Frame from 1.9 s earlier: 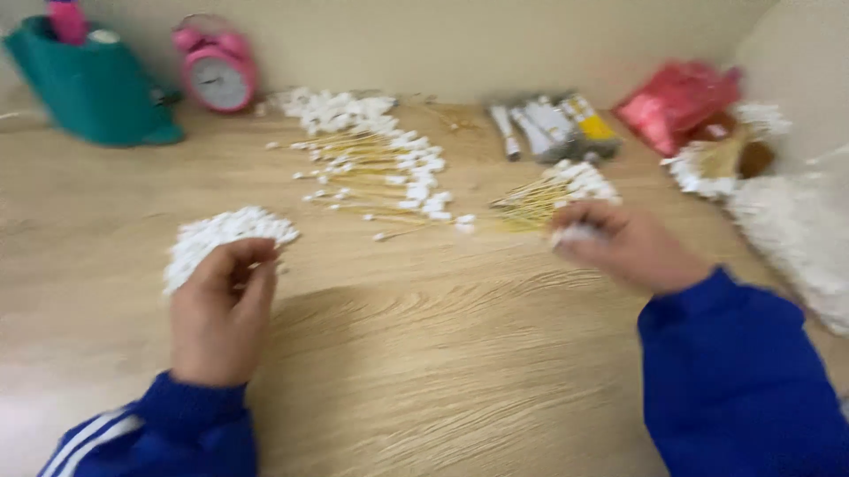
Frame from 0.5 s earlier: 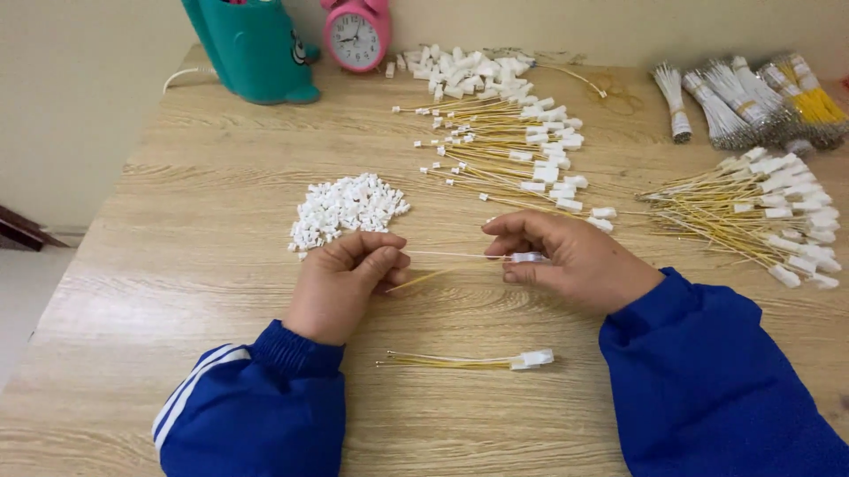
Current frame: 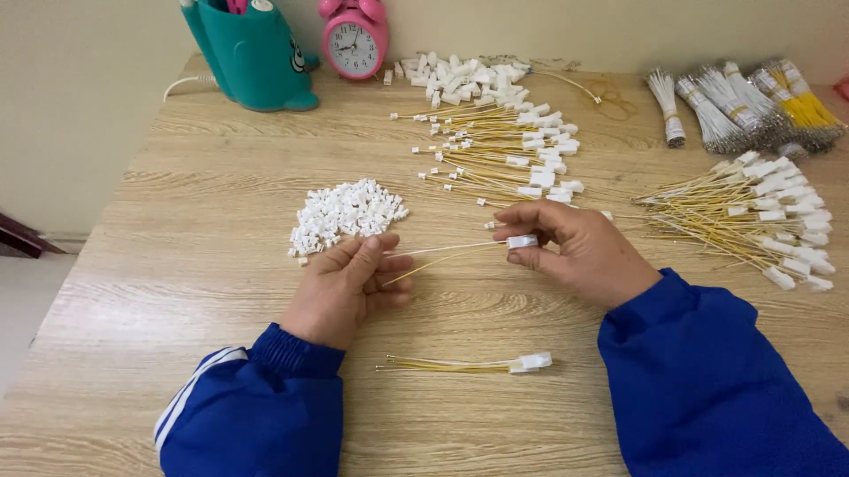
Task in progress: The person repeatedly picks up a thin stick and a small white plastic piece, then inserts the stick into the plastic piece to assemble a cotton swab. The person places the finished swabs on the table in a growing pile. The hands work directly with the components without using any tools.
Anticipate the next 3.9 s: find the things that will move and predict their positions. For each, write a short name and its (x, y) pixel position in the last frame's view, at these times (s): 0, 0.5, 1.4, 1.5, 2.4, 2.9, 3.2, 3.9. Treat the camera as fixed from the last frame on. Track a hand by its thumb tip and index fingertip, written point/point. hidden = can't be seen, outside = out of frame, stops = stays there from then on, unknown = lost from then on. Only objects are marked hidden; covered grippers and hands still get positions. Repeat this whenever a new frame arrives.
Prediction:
yellow and white wire pair with white plug: (462, 250) (463, 251) hidden hidden (437, 276) (440, 280) (443, 279) (447, 272)
small white plastic connector: hidden hidden hidden hidden hidden hidden (404, 255) (420, 262)
left hand: (376, 239)/(396, 240) (403, 268)/(406, 254) (423, 281)/(431, 268) (425, 281)/(434, 269) (383, 251)/(388, 245) (392, 264)/(394, 260) (403, 263)/(400, 246) (416, 265)/(420, 253)
right hand: (510, 261)/(499, 218) (511, 260)/(495, 219) (424, 267)/(416, 271) (433, 270)/(422, 275) (443, 277)/(440, 272) (443, 281)/(441, 272) (448, 276)/(444, 270) (451, 263)/(450, 267)

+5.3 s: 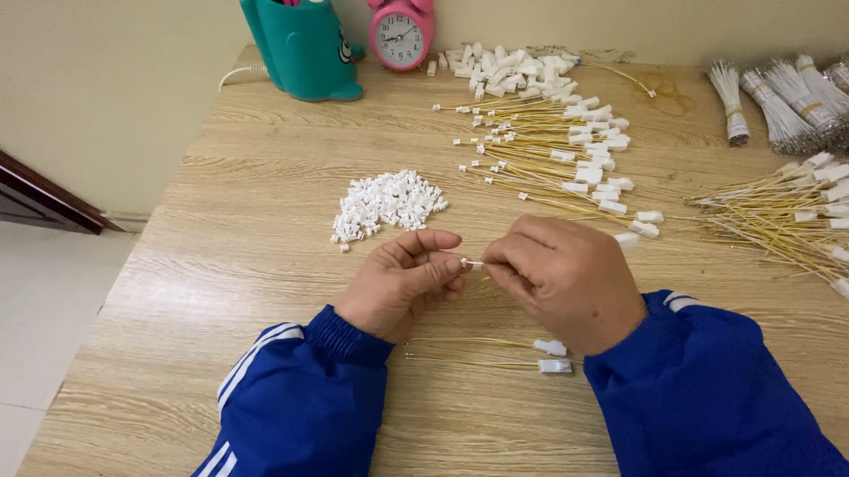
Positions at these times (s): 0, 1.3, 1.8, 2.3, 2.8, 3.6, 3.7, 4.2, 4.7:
yellow and white wire pair with white plug: (483, 264) (484, 255) (484, 256) (486, 259) (487, 259) (504, 233) (510, 221) (549, 217) (549, 217)
yellow and white wire pair with white plug: (488, 341) (488, 341) (488, 341) (488, 341) (488, 341) (488, 341) (488, 341) (479, 345) (493, 292)
small white plastic connector: (464, 262) (461, 257) (462, 257) (464, 259) (466, 261) (484, 233) (480, 220) stops
left hand: (459, 263)/(455, 244) (449, 261)/(448, 233) (449, 264)/(448, 235) (450, 264)/(447, 234) (452, 268)/(451, 236) (442, 246)/(438, 222) (438, 243)/(435, 220) (451, 252)/(453, 232) (441, 240)/(464, 255)
right hand: (489, 255)/(493, 266) (480, 259)/(486, 262) (486, 252)/(493, 261) (489, 254)/(490, 265) (488, 257)/(492, 266) (512, 239)/(511, 237) (518, 236)/(518, 228) (535, 355)/(544, 338) (572, 291)/(573, 286)

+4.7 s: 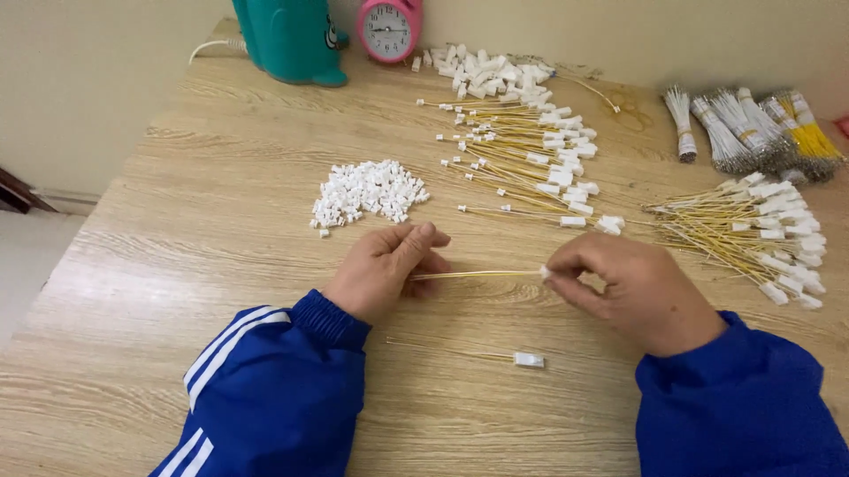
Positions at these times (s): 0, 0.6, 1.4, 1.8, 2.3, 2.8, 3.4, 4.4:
yellow and white wire pair with white plug: (488, 273) (519, 249) (489, 259) (446, 247) (464, 247) (461, 245) (465, 251) (512, 237)
left hand: (429, 229)/(448, 245) (437, 246)/(447, 248) (434, 248)/(433, 260) (433, 248)/(435, 258) (398, 219)/(393, 206) (397, 232)/(404, 223) (402, 230)/(406, 224) (446, 242)/(450, 232)
right hand: (551, 281)/(553, 275) (581, 263)/(585, 255) (538, 266)/(539, 260) (449, 249)/(446, 252) (458, 250)/(456, 253) (458, 251)/(456, 256) (466, 251)/(458, 251) (495, 237)/(490, 234)

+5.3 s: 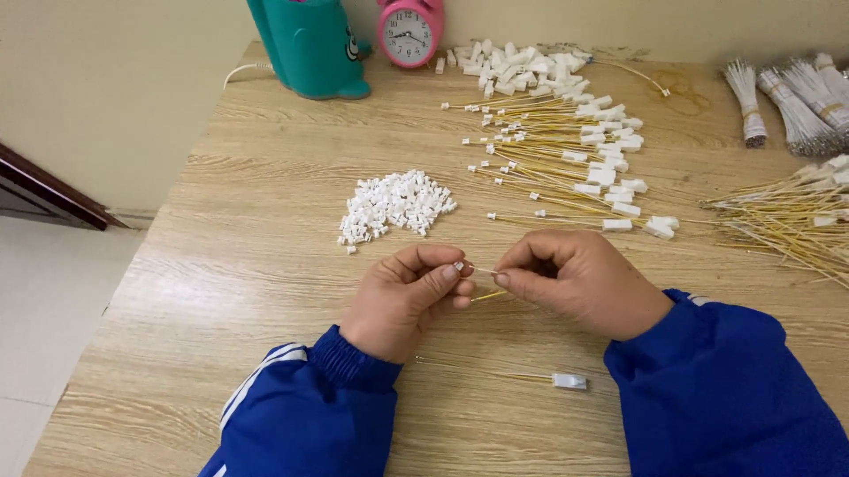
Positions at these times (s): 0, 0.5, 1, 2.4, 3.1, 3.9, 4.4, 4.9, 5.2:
small white plastic connector: (458, 266) (464, 268) (467, 271) (470, 275) (469, 269) (472, 273) stops
left hand: (456, 268)/(461, 255) (461, 269)/(466, 256) (464, 272)/(462, 251) (468, 276)/(467, 255) (463, 271)/(462, 253) (468, 275)/(466, 255) stops
right hand: (502, 274)/(493, 275) (503, 272)/(499, 276) (500, 268)/(501, 281) (507, 273)/(508, 292) (507, 270)/(503, 279) stops

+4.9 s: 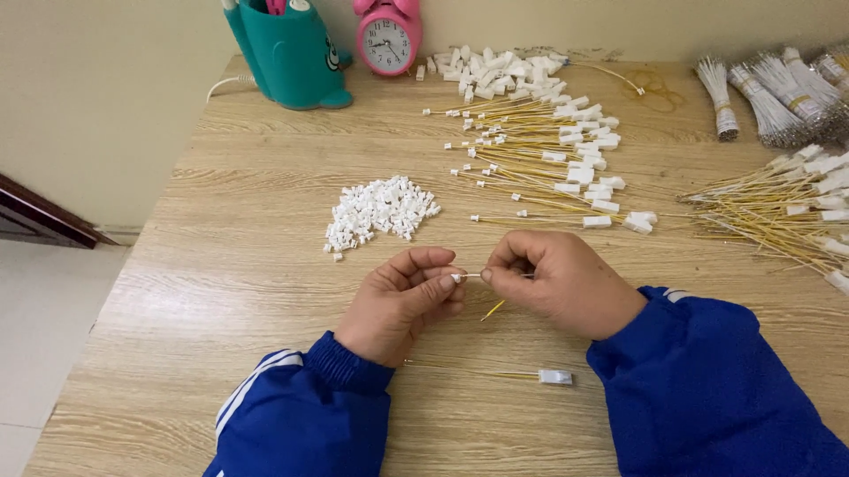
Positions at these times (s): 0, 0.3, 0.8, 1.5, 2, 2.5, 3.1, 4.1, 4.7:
yellow and white wire pair with white plug: (488, 288) (488, 289) (488, 291) (486, 291) (486, 291) (471, 285) (471, 277) (478, 271) (480, 275)
right hand: (487, 273)/(490, 279) (487, 277)/(490, 281) (483, 277)/(490, 282) (481, 279)/(491, 282) (475, 278)/(478, 284) (472, 284)/(468, 289) (475, 286)/(479, 291) (484, 273)/(495, 286) (490, 274)/(512, 291)

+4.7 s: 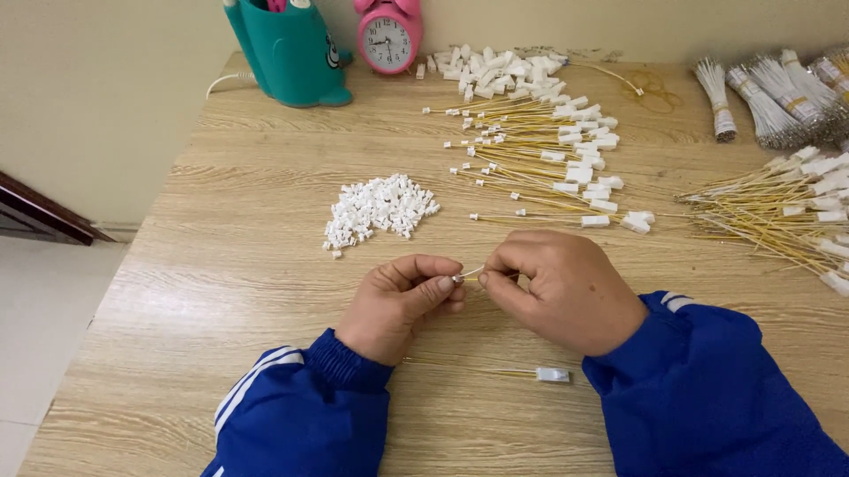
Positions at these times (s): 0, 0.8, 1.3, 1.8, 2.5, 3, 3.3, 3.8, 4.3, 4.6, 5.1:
yellow and white wire pair with white plug: (479, 273) (477, 276) (473, 269) (502, 239) (538, 229) stops
yellow and white wire pair with white plug: (487, 368) (487, 368) (487, 368) (487, 368) (485, 375) (529, 286) (530, 283) (526, 287) (517, 281) (510, 281) (458, 272)
small white plastic connector: (456, 280) (458, 281) (458, 273) (478, 244) (473, 236) stops
left hand: (450, 282)/(456, 272) (452, 285)/(459, 273) (448, 280)/(451, 264) (424, 258)/(425, 236) (435, 265)/(440, 249) (426, 254)/(454, 277) (450, 283)/(455, 294) (453, 284)/(453, 291) (446, 275)/(447, 284) (443, 274)/(446, 283) (451, 275)/(455, 284)
right hand: (488, 272)/(510, 289) (485, 275)/(495, 288) (472, 270)/(486, 277) (505, 245)/(503, 240) (541, 388)/(547, 373) (600, 301)/(605, 287) (597, 296)/(602, 283) (593, 291)/(601, 286) (594, 293)/(587, 269) (578, 307)/(578, 254) (463, 272)/(453, 272)

